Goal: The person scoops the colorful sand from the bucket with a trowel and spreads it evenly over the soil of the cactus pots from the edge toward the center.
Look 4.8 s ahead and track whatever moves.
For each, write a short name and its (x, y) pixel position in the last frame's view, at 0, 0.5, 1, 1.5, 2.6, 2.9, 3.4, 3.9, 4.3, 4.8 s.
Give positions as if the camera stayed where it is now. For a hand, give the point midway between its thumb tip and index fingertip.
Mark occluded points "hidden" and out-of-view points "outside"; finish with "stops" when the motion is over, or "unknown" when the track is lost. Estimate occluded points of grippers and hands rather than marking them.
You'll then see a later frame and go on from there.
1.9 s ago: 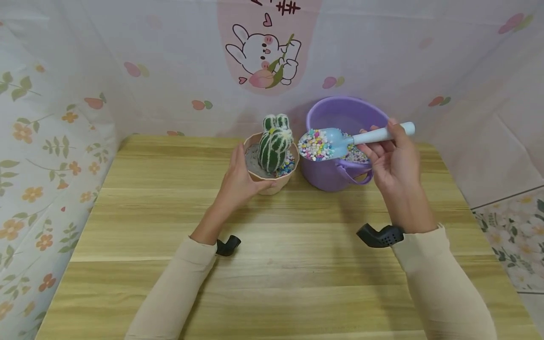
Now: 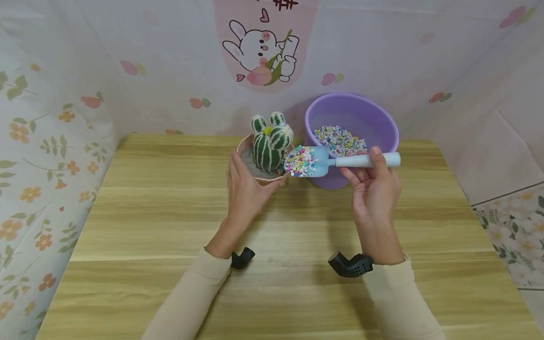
light blue trowel: (335, 161) (330, 165) (328, 166) (326, 164) (322, 161) stops
right hand: (375, 147) (368, 152) (367, 153) (364, 150) (355, 145) (355, 144) (360, 143) (359, 145) (358, 143) (355, 141)

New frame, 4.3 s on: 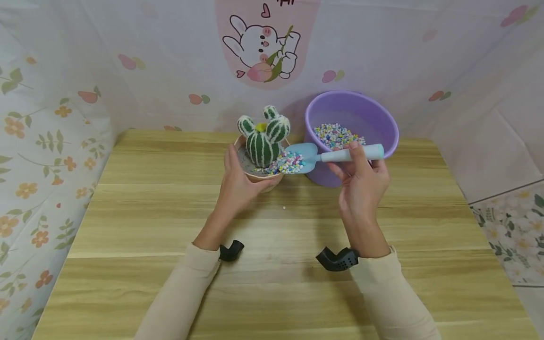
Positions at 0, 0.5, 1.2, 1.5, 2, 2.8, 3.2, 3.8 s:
right hand: (359, 141) (356, 139) (354, 138) (352, 139) (351, 136) (350, 136) stops

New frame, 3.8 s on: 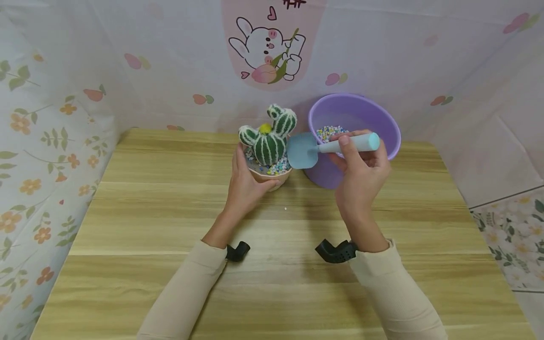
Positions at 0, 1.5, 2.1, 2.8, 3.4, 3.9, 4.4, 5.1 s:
light blue trowel: (324, 148) (381, 120) (392, 118) (388, 120) (386, 123) (385, 123) (378, 126) (375, 129)
right hand: (351, 134) (421, 99) (416, 96) (400, 95) (399, 98) (397, 98) (390, 106) (387, 109)

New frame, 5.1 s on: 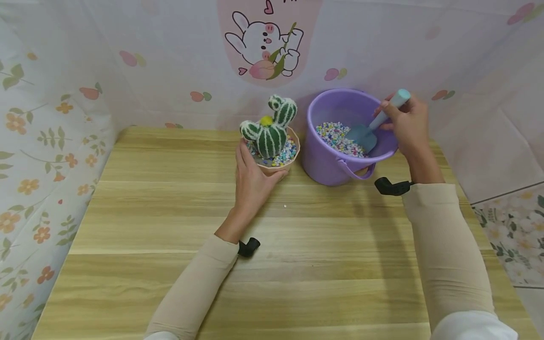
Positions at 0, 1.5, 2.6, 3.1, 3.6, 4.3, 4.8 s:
light blue trowel: (374, 125) (375, 128) (381, 120) (380, 120) (376, 123) (359, 134) (350, 139)
right hand: (387, 103) (399, 97) (419, 94) (420, 98) (416, 102) (403, 112) (395, 119)

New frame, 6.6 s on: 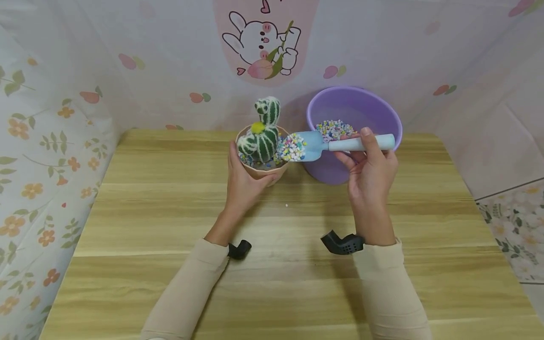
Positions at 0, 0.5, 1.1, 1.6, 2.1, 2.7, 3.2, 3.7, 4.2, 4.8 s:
light blue trowel: (329, 145) (326, 145) (324, 144) (324, 141) (325, 139) (324, 137) (321, 135) (320, 130) (343, 118) (369, 109)
right hand: (368, 130) (363, 128) (357, 126) (354, 122) (355, 123) (352, 121) (344, 116) (336, 115) (374, 94) (412, 79)

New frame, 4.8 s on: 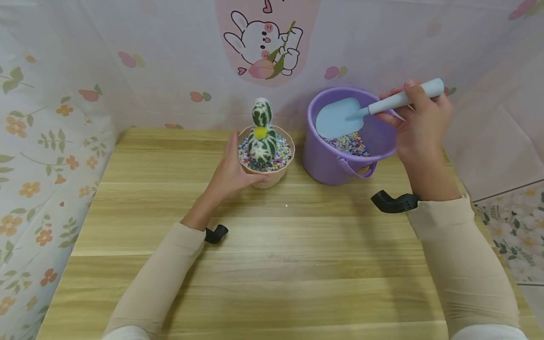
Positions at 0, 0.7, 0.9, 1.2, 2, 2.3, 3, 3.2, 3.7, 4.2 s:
light blue trowel: (370, 110) (391, 102) (389, 100) (380, 99) (361, 100) (357, 104) (353, 109) (353, 109) (354, 114) (352, 114)
right hand: (413, 80) (427, 74) (420, 73) (405, 72) (375, 81) (370, 84) (366, 89) (366, 90) (365, 93) (362, 92)

